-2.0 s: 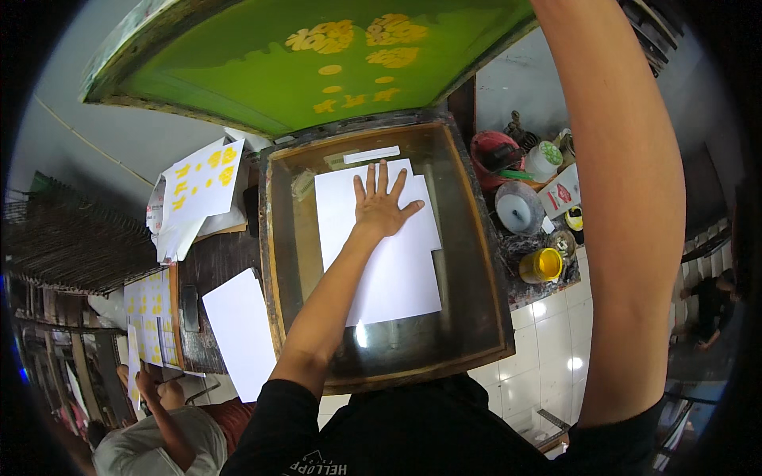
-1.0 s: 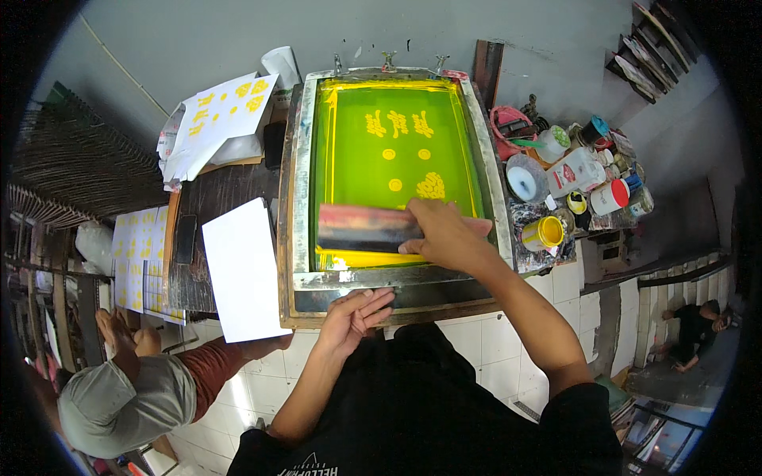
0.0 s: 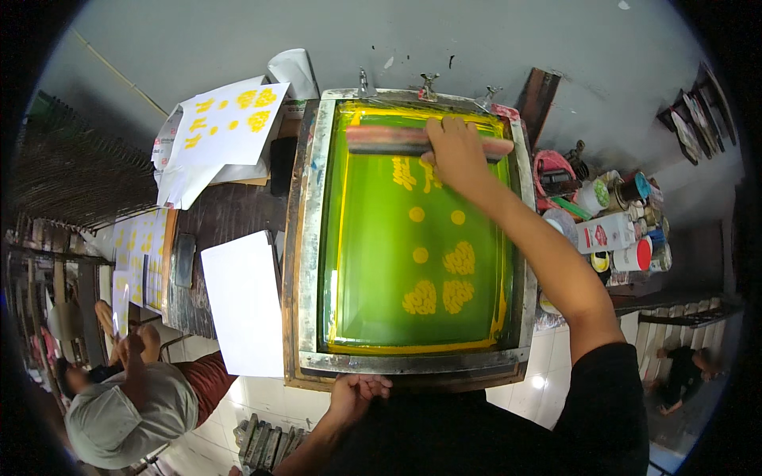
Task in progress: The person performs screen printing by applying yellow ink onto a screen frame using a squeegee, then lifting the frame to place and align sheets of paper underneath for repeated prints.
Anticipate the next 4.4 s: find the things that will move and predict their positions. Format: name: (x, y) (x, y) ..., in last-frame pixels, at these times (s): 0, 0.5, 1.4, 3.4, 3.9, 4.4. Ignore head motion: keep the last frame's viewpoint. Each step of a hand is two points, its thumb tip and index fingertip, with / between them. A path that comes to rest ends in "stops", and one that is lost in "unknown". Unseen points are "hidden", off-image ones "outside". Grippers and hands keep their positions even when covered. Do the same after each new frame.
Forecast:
green screen printing frame: (419, 226) (419, 226) (431, 246) hidden (485, 28) (470, 25)
wooden-handled squeegee: (426, 142) (430, 104) (434, 344) hidden hidden hidden
white paper sheet: hidden hidden hidden (271, 237) (236, 125) (236, 125)
left hand: (364, 376)/(369, 390) (364, 374)/(380, 378) (357, 375)/(385, 366) (236, 300)/(240, 296) (263, 285)/(234, 247) (259, 363)/(258, 357)
right hand: (428, 156)/(433, 133) (428, 109)/(437, 94) (445, 348)/(455, 337) unknown

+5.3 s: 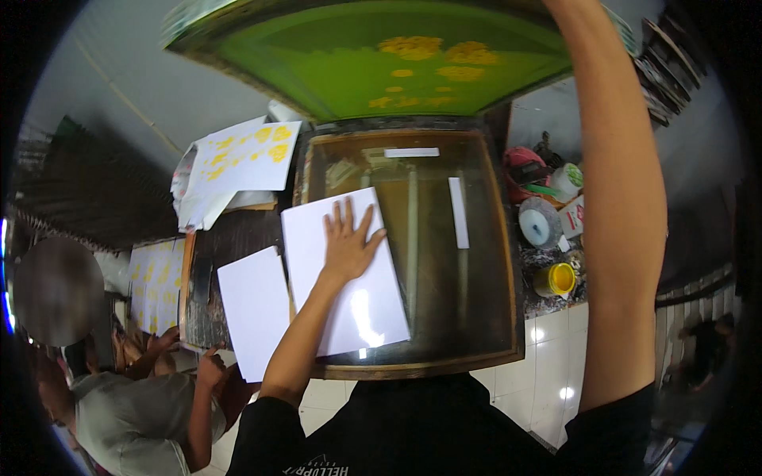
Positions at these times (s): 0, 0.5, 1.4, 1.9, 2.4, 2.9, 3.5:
green screen printing frame: (393, 54) (383, 59) (405, 231) stops
wooden-handled squeegee: hidden hidden (404, 290) (409, 280) (403, 161) (401, 120) (411, 221)
white paper sheet: (345, 271) (415, 225) hidden hidden hidden hidden hidden
left hand: (383, 235)/(369, 207) (451, 199)/(438, 171) (373, 350)/(387, 349) (373, 356)/(391, 353) (371, 369)/(386, 370) (363, 367)/(387, 366) (367, 357)/(384, 361)
right hand: outside outside (406, 311)/(420, 275) (409, 291)/(414, 271) (403, 174)/(405, 150) (398, 128)/(404, 110) (409, 228)/(418, 213)

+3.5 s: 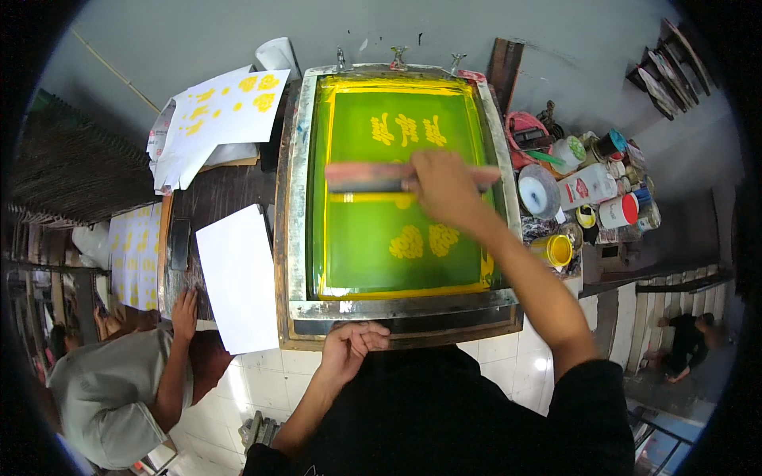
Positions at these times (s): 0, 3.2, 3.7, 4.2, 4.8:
green screen printing frame: (401, 187) hidden (403, 2) (384, 1) (388, 129)
wooden-handled squeegee: (410, 177) hidden hidden hidden (464, 62)
white paper sheet: (238, 281) (295, 283) (387, 211) (398, 191) (435, 258)
left hand: (359, 325)/(376, 329) (337, 323)/(325, 294) (440, 185)/(426, 144) (454, 153)/(434, 117) (350, 247)/(375, 224)

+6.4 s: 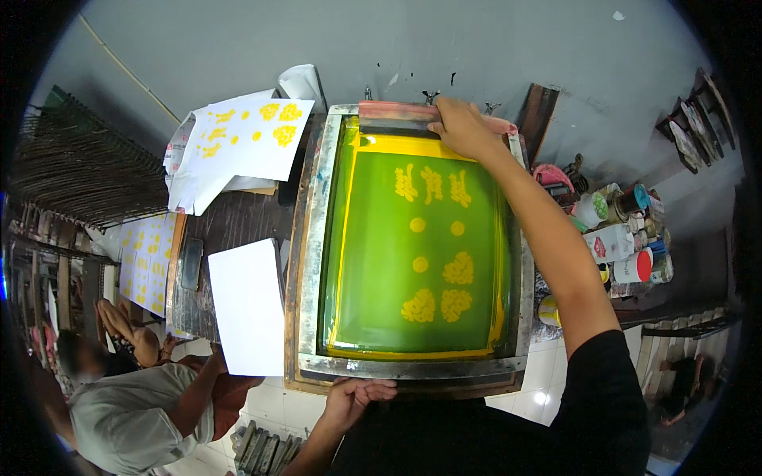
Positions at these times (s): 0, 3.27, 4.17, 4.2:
green screen printing frame: (417, 238) (478, 96) (521, 113) (523, 121)
white paper sheet: (248, 308) (325, 294) (428, 252) (430, 257)
left hand: (366, 381)/(374, 391) (375, 259)/(360, 223) (489, 185)/(466, 148) (491, 179)/(466, 142)

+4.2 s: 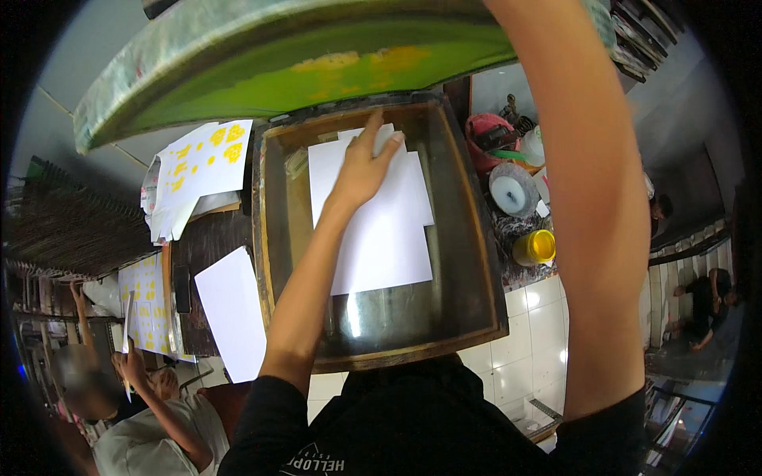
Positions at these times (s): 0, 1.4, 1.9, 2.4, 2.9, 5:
green screen printing frame: (333, 62) (365, 211) (365, 211) (367, 210) (367, 203) hidden
wooden-handled squeegee: hidden (360, 151) (354, 103) (362, 155) (379, 297) hidden
white paper sheet: (231, 313) (231, 313) (231, 313) (231, 313) (231, 313) (285, 320)
left hand: (401, 132)/(378, 110) (351, 356)/(370, 356) (350, 354)/(366, 347) (351, 349)/(367, 346) (331, 349)/(354, 340) (308, 295)/(280, 266)
right hand: outside (363, 164)/(362, 140) (352, 110)/(359, 94) (363, 163)/(370, 147) (388, 298)/(393, 280) unknown

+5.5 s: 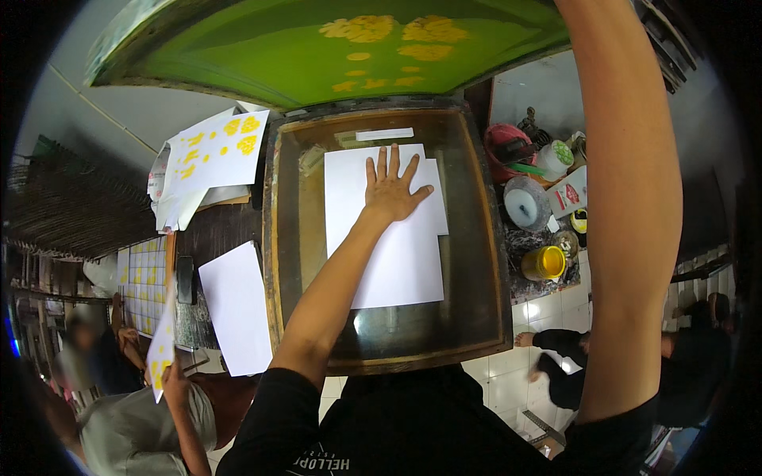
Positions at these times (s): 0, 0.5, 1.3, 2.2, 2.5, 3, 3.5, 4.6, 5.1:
green screen printing frame: (354, 43) (366, 108) (384, 213) (381, 214) (381, 214) (383, 212) (383, 201) hidden hidden
wooden-handled squeegee: hidden hidden (386, 297) (374, 121) (374, 100) (382, 161) (393, 297) hidden hidden
white paper sheet: (383, 226) (381, 218) hidden hidden hidden hidden hidden (223, 314) (206, 324)
white paper sheet: (236, 309) (236, 309) (236, 309) (236, 309) (236, 309) (236, 309) (236, 309) (236, 309) (251, 324)
left hand: (431, 189)/(413, 155) (436, 159)/(413, 127) (360, 344)/(379, 339) (361, 366)/(380, 359) (359, 360)/(377, 353) (359, 352)/(377, 347) (342, 355)/(369, 343) (185, 338)/(173, 330) (272, 367)/(274, 357)

